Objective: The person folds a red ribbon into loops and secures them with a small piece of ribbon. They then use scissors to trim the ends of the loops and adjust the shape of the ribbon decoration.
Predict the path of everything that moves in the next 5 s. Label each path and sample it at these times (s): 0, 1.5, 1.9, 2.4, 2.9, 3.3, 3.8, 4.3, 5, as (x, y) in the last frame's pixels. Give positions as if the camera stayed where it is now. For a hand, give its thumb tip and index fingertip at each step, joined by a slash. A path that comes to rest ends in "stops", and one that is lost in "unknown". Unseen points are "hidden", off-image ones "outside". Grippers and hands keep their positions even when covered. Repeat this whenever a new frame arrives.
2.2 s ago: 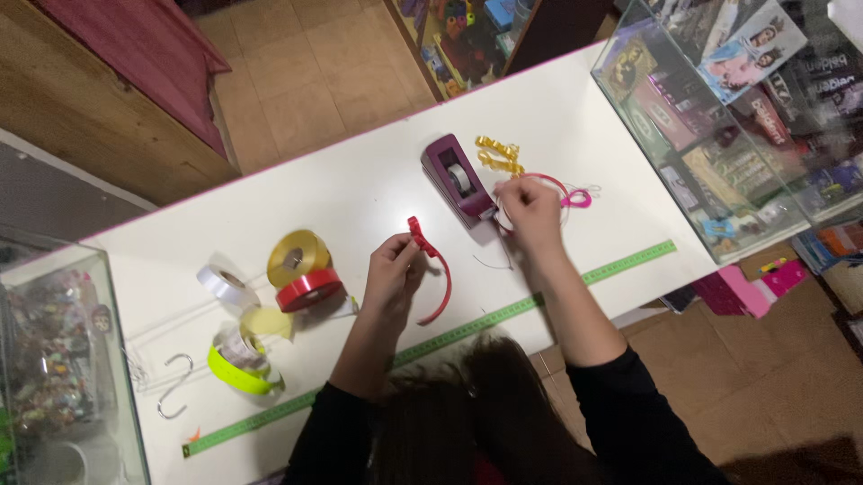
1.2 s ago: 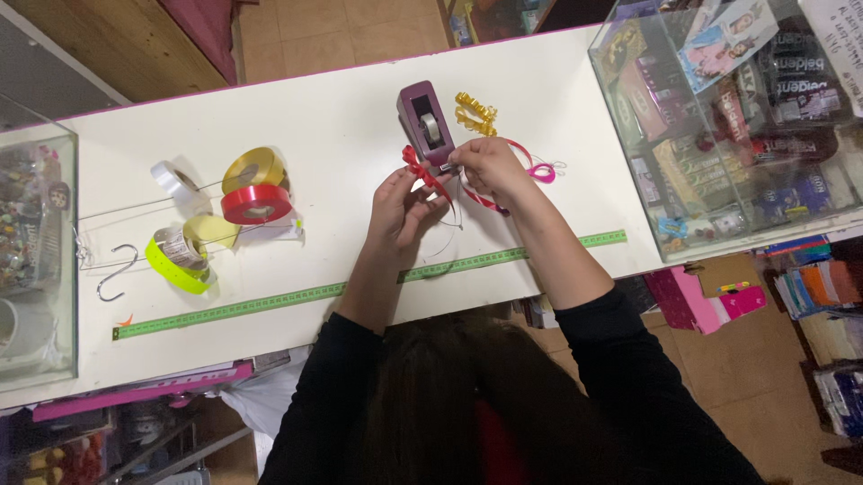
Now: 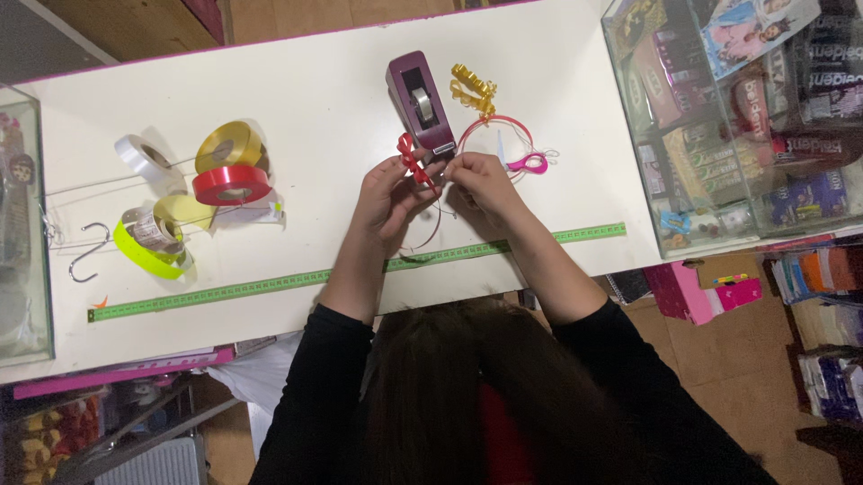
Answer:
red looped ribbon bow with tail: (415, 164) (312, 145) (308, 138) (316, 144) (321, 152) (322, 155) stops
left hand: (408, 160)/(417, 158) (298, 133)/(310, 132) (299, 133)/(308, 131) (314, 146)/(314, 140) (321, 150)/(322, 147) (322, 153)/(322, 149) stops
right hand: (445, 172)/(445, 176) (352, 159)/(355, 156) (357, 137)/(362, 139) (335, 142)/(344, 142) (331, 149)/(345, 152) (328, 149)/(346, 152) (325, 153)/(343, 155) stops

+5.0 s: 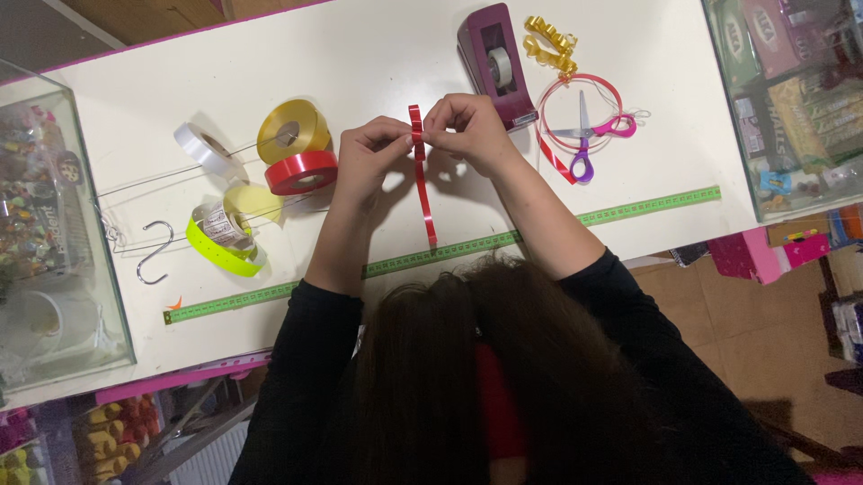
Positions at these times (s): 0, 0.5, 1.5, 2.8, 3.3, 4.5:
red looped ribbon bow with tail: (418, 139) (418, 140) (419, 140) (401, 126) (408, 127) (423, 122)
left hand: (418, 139)/(415, 133) (417, 139)/(415, 133) (418, 141)/(419, 138) (394, 123)/(395, 125) (405, 126)/(404, 127) (394, 116)/(394, 114)
right hand: (418, 138)/(433, 135) (418, 138)/(433, 134) (424, 135)/(433, 133) (418, 122)/(419, 120) (418, 126)/(417, 119) (426, 114)/(425, 113)

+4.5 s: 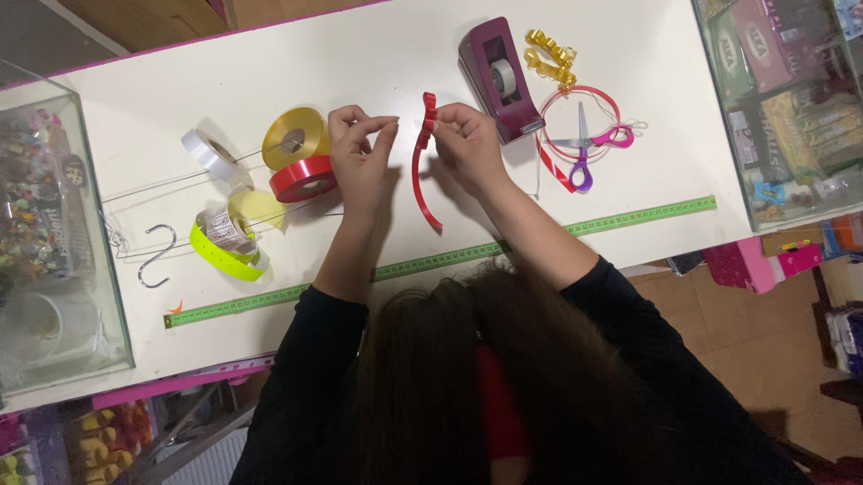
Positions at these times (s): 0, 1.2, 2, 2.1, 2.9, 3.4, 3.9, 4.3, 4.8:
red looped ribbon bow with tail: (426, 129) (423, 139) (430, 124) (428, 121) (423, 128) (423, 128) (421, 129) (427, 134) (453, 120)
left hand: (398, 122)/(398, 121) (418, 133)/(420, 135) (438, 146)/(433, 138) (450, 150)/(434, 132) (431, 135)/(420, 123) (425, 134)/(420, 124) (428, 134)/(424, 126) (439, 137)/(433, 124) (391, 131)/(394, 114)
right hand: (429, 122)/(428, 120) (423, 136)/(429, 133) (435, 119)/(437, 124) (428, 119)/(431, 125) (423, 129)/(429, 131) (426, 129)/(430, 131) (429, 130)/(430, 131) (435, 126)/(447, 137) (456, 116)/(459, 122)

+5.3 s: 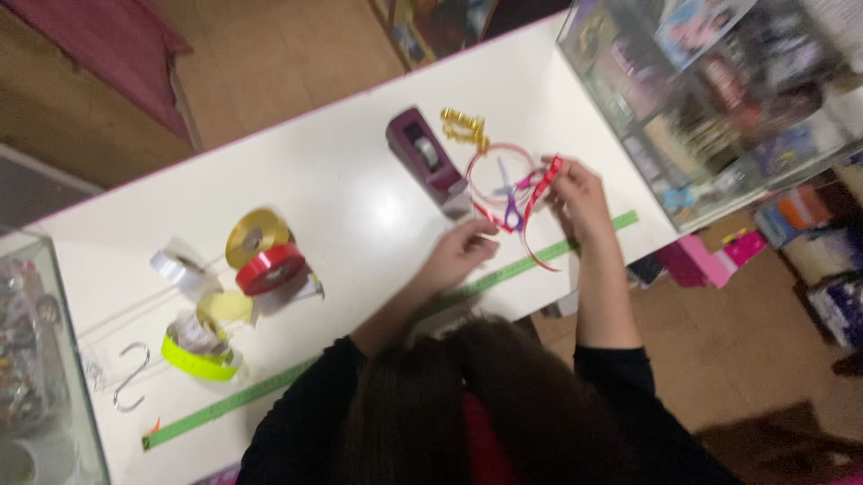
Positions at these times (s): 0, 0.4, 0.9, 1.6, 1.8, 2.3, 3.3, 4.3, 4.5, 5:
red looped ribbon bow with tail: (543, 185) (542, 193) (555, 214) (596, 210) (620, 205) (604, 195) (468, 205) (458, 215) (463, 214) (494, 213)
pink and purple scissors: (514, 193) (514, 193) (531, 208) (571, 199) (589, 193) (570, 183) (438, 207) (421, 208) (424, 212) (441, 201)
long loose red ribbon strip: (499, 179) (499, 179) (512, 183) (504, 177) (458, 155) (298, 204) (372, 236) stops
thin gray string: hidden hidden hidden hidden (535, 177) (515, 180) hidden (399, 179) (374, 187) (425, 235)
left hand: (495, 251)/(497, 227) (515, 230)/(505, 210) (518, 234)/(505, 202) (501, 215)/(507, 193) (419, 164)/(419, 147) (232, 202)/(208, 205) (432, 224)/(442, 218) (396, 202)/(375, 186) (360, 195)/(354, 189) (410, 214)/(413, 207)
right hand: (549, 170)/(546, 164) (548, 187)/(547, 191) (560, 211)/(559, 212) (603, 208)/(602, 206) (629, 205)/(625, 204) (615, 193)/(612, 195) (475, 207)/(478, 214) (470, 216)/(465, 216) (475, 215)/(469, 214) (483, 209)/(478, 213)

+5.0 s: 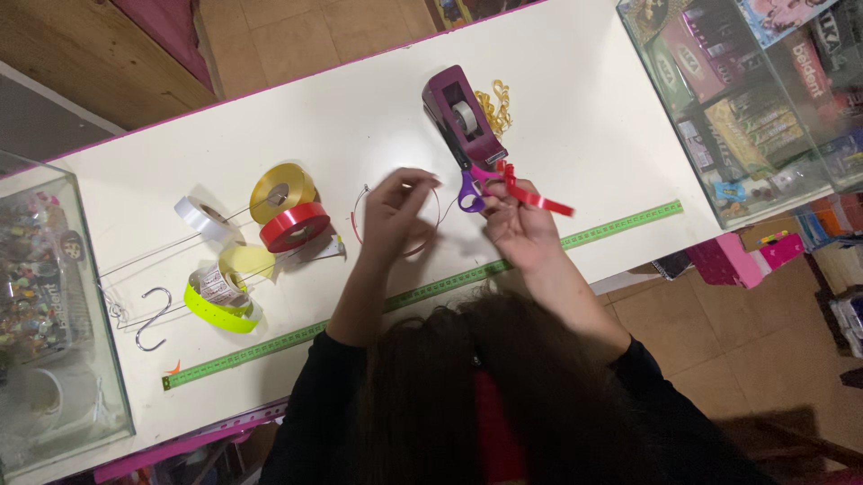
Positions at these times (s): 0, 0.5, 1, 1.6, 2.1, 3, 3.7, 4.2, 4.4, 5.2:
red looped ribbon bow with tail: (519, 191) (494, 193) (482, 200) (519, 180) (519, 171) (511, 176) stops
pink and purple scissors: (468, 175) (449, 188) (448, 203) (395, 183) (453, 227) (457, 216) stops
thin gray string: (445, 209) (367, 192) stops
left hand: (432, 186)/(436, 178) (457, 210)/(450, 195) (464, 230)/(460, 210) (410, 204)/(393, 193) (442, 252)/(444, 235) (458, 244)/(453, 231) (457, 240)/(452, 230) (452, 241)/(450, 233) (453, 241)/(452, 234) (451, 242)/(449, 240)
right hand: (508, 186)/(502, 191) (491, 190)/(488, 193) (481, 198)/(471, 208) (517, 183)/(517, 180) (527, 173)/(524, 172) (517, 175)/(513, 174) (512, 177)/(510, 176) stops

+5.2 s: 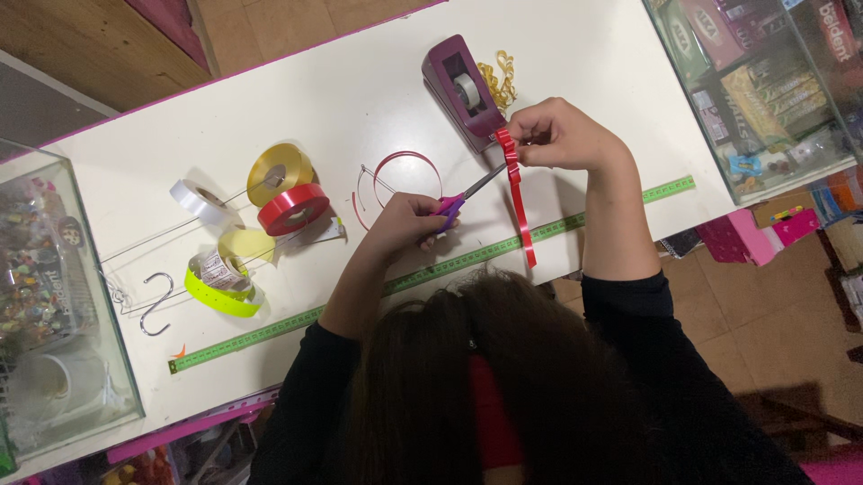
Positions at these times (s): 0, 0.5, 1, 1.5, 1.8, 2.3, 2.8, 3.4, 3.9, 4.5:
red looped ribbon bow with tail: (511, 158) (516, 155) (496, 156) (457, 157) (449, 159) stops
pink and purple scissors: (458, 201) (452, 199) (411, 184) (402, 203) (410, 202) stops
left hand: (455, 224)/(453, 222) (455, 228)/(451, 216) (406, 215)/(387, 180) (394, 214)/(377, 213) (433, 177)/(429, 169) (438, 172)/(436, 170) (434, 170)/(439, 172) (446, 180)/(447, 166) (443, 175)/(446, 168) (440, 170)/(440, 164)
right hand: (514, 158)/(514, 157) (520, 154)/(520, 154) (501, 154)/(499, 154) (463, 154)/(464, 154) (458, 161)/(455, 158) (457, 165)/(455, 162) (458, 164)/(458, 162) (455, 158)/(455, 159) stops

